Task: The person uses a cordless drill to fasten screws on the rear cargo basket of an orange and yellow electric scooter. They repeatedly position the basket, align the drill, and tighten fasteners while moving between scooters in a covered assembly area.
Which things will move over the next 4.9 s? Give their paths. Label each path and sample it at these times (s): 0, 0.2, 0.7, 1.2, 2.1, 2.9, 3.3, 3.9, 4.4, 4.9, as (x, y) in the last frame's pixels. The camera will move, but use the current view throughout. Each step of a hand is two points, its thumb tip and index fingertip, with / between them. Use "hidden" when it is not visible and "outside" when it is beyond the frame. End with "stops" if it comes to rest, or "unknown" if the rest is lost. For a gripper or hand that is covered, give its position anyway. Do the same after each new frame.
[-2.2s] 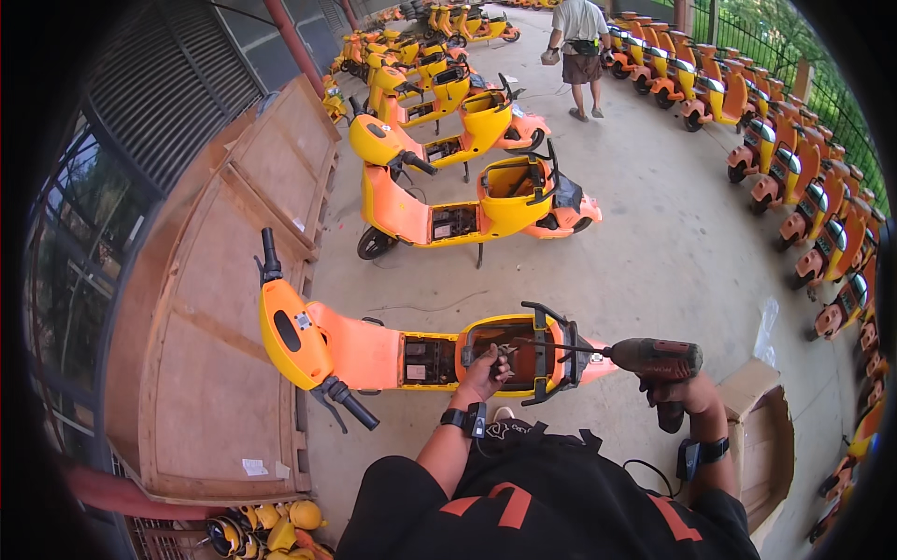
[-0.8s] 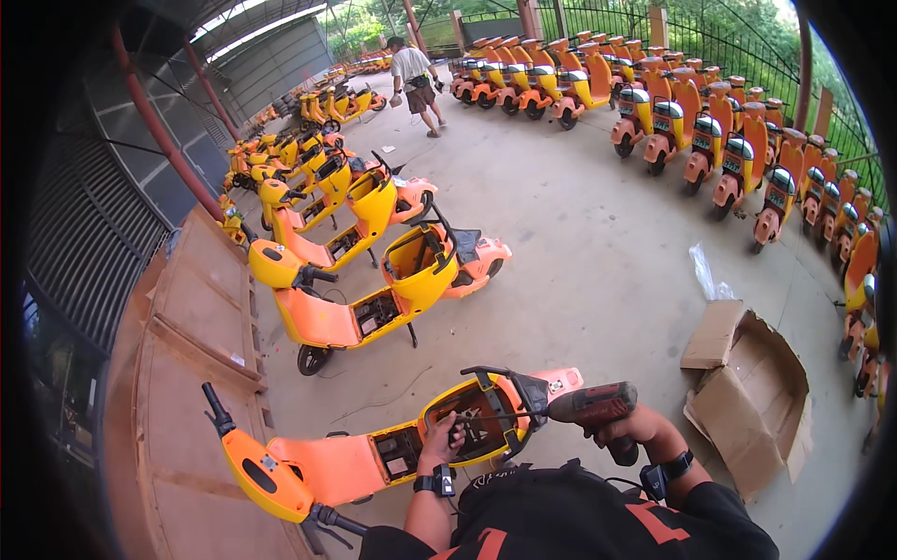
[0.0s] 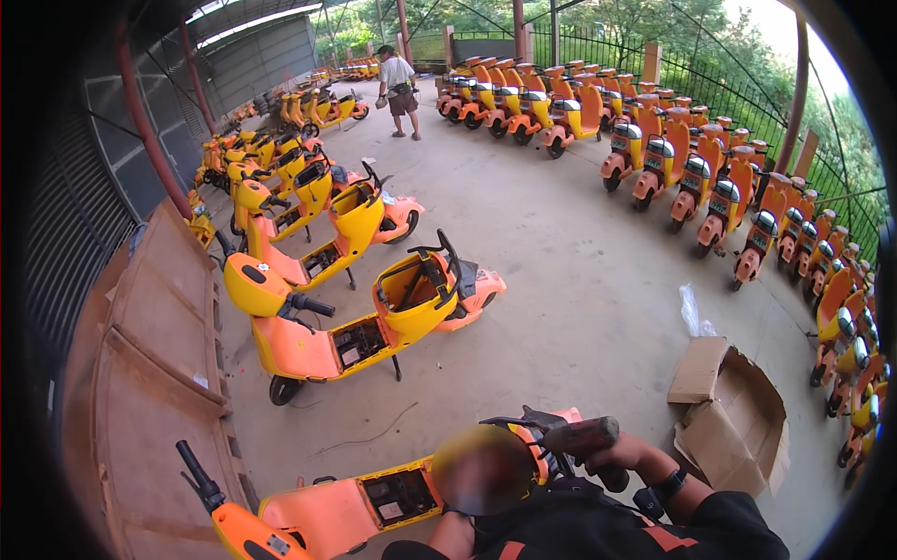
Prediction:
red and gray cordless drill: (586, 438) (576, 445) (584, 465) (586, 468) (587, 461) (579, 435) (566, 435) (553, 451) (557, 444) (548, 456)
left hand: (463, 445)/(476, 449) (474, 452)/(485, 454) (496, 452)/(505, 453) (506, 448)/(512, 448) (514, 444)/(520, 452) (499, 404)/(495, 411) (497, 411)/(492, 420) stops
right hand: (590, 466)/(573, 450) (581, 468)/(563, 448) (591, 487)/(578, 468) (593, 488)/(581, 468) (593, 482)/(584, 464) (584, 456)/(575, 444) (569, 449)/(566, 435) (561, 461)/(561, 445) (566, 456)/(563, 442) (557, 465)/(556, 447)

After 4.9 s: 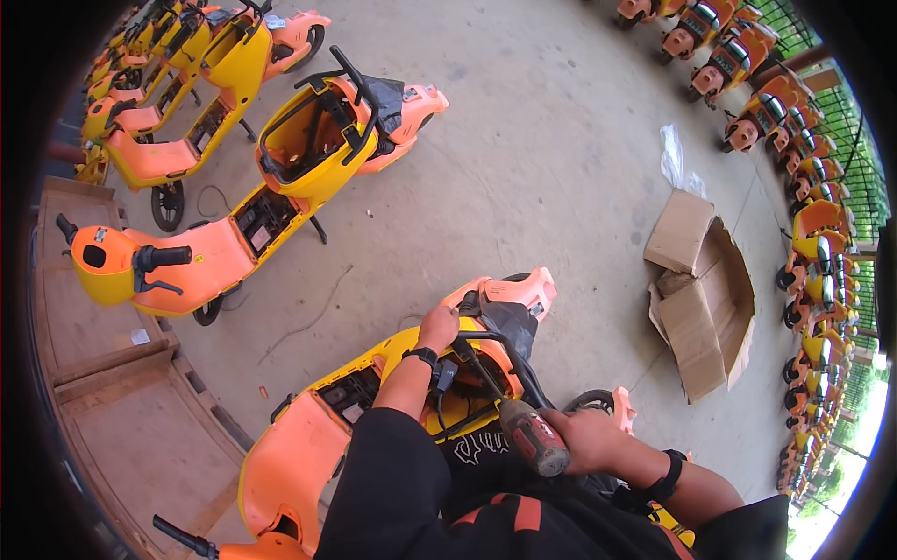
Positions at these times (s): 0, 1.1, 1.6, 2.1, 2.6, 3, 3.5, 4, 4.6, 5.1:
red and gray cordless drill: (534, 438) (517, 427) (521, 424) (509, 422) (521, 421) (650, 476) (695, 480) (688, 463) (593, 461) (586, 469)
handful of dark screws: hidden hidden hidden hidden (432, 402) (451, 463) (470, 482) (485, 474) (501, 412) (505, 413)
left hand: (455, 308)/(450, 317) (459, 305)/(453, 312) (460, 305)/(454, 311) (389, 305)/(404, 304) (420, 392)/(424, 388) (428, 460)/(438, 453) (455, 473)/(464, 470) (486, 457)/(487, 460) (496, 395)/(499, 400) (501, 397)/(503, 403)
right hand: (547, 460)/(544, 420) (540, 451)/(530, 418) (537, 450)/(530, 412) (522, 450)/(519, 414) (530, 450)/(531, 424) (656, 494)/(627, 478) (694, 502)/(678, 482) (687, 486)/(675, 467) (600, 483)/(589, 454) (594, 484)/(587, 459)

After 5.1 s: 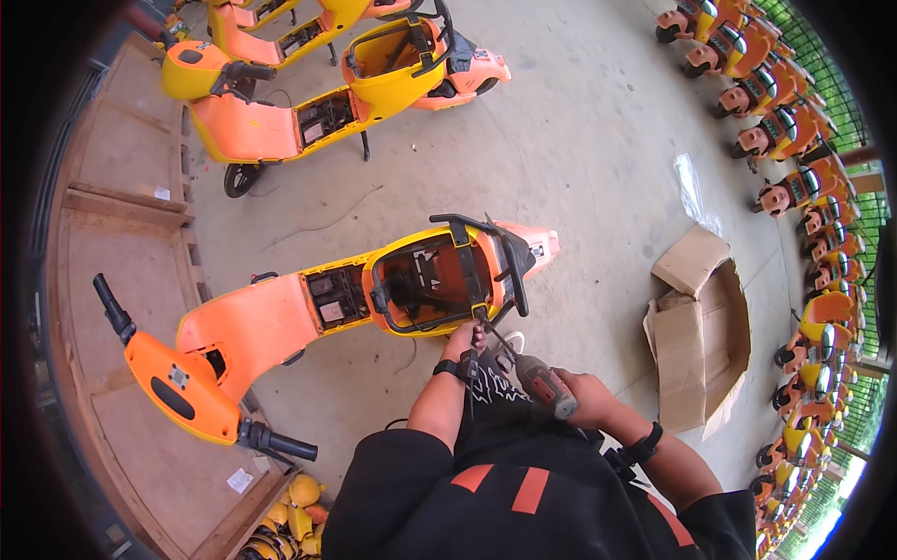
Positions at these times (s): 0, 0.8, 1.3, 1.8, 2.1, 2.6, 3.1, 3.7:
red and gray cordless drill: (547, 386) (504, 330) (511, 333) (511, 331) (513, 336) (509, 335) (526, 327) (577, 280)
handful of dark screws: (476, 336) (439, 341) (435, 339) (433, 339) (434, 341) (429, 321) (426, 285) (447, 267)
left hand: (478, 319)/(478, 324) (428, 328)/(434, 323) (420, 322)/(427, 320) (418, 323)/(427, 325) (425, 327)/(430, 324) (411, 300)/(430, 309) (421, 263)/(436, 270) (444, 237)/(453, 246)
right hand: (552, 408)/(550, 377) (518, 359)/(521, 342) (526, 359)/(528, 344) (526, 358)/(530, 342) (529, 361)/(530, 344) (525, 362)/(525, 342) (538, 361)/(533, 337) (572, 325)/(562, 282)

